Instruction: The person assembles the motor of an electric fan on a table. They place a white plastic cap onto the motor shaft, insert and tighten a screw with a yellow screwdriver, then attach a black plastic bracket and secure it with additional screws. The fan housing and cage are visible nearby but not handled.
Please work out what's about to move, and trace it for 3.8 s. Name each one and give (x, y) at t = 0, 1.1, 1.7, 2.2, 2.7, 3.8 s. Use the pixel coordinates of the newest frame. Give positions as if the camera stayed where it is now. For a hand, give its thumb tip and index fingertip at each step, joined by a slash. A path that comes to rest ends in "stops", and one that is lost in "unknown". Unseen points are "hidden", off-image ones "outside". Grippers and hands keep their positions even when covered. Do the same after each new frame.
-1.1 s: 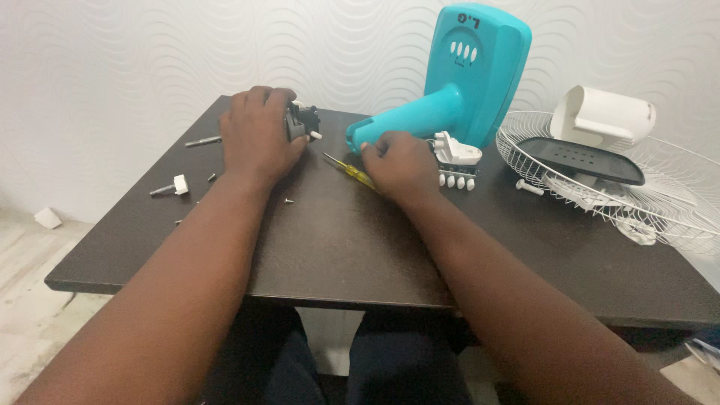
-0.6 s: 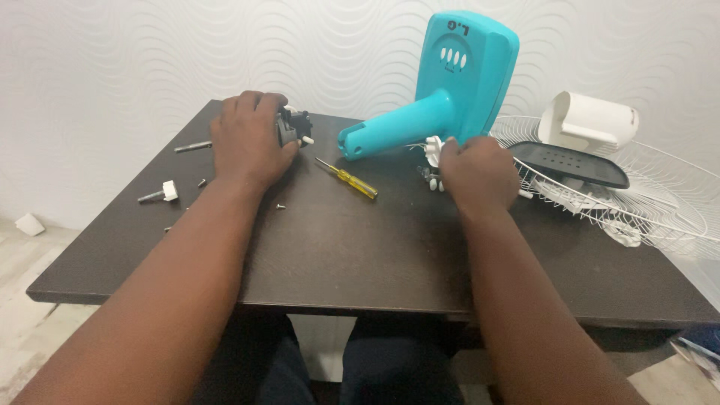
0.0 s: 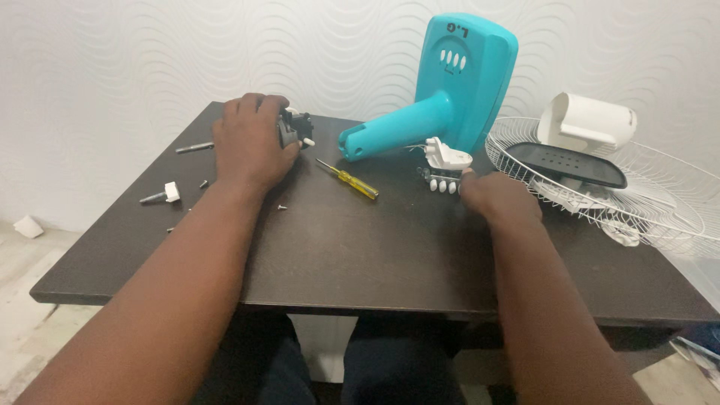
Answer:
white plastic cap: hidden (476, 200) (395, 162) (328, 131) (318, 138) (318, 144)
right hand: (468, 170)/(493, 183) (415, 193)/(452, 220) (440, 202)/(442, 195) (329, 133)/(333, 124) (315, 141)/(316, 128) (320, 151)/(325, 141)

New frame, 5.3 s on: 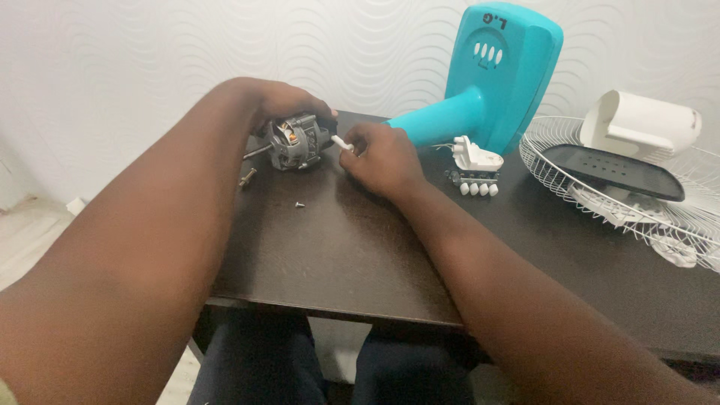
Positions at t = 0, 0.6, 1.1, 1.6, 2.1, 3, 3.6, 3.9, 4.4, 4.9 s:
right hand: (344, 153)/(350, 142) (348, 140)/(356, 142) (347, 153)/(348, 136) (340, 146)/(355, 142) (345, 150)/(350, 136) (348, 143)/(361, 140) (350, 135)/(362, 142) (349, 139)/(363, 133) (349, 127)/(371, 161) (341, 149)/(366, 142)

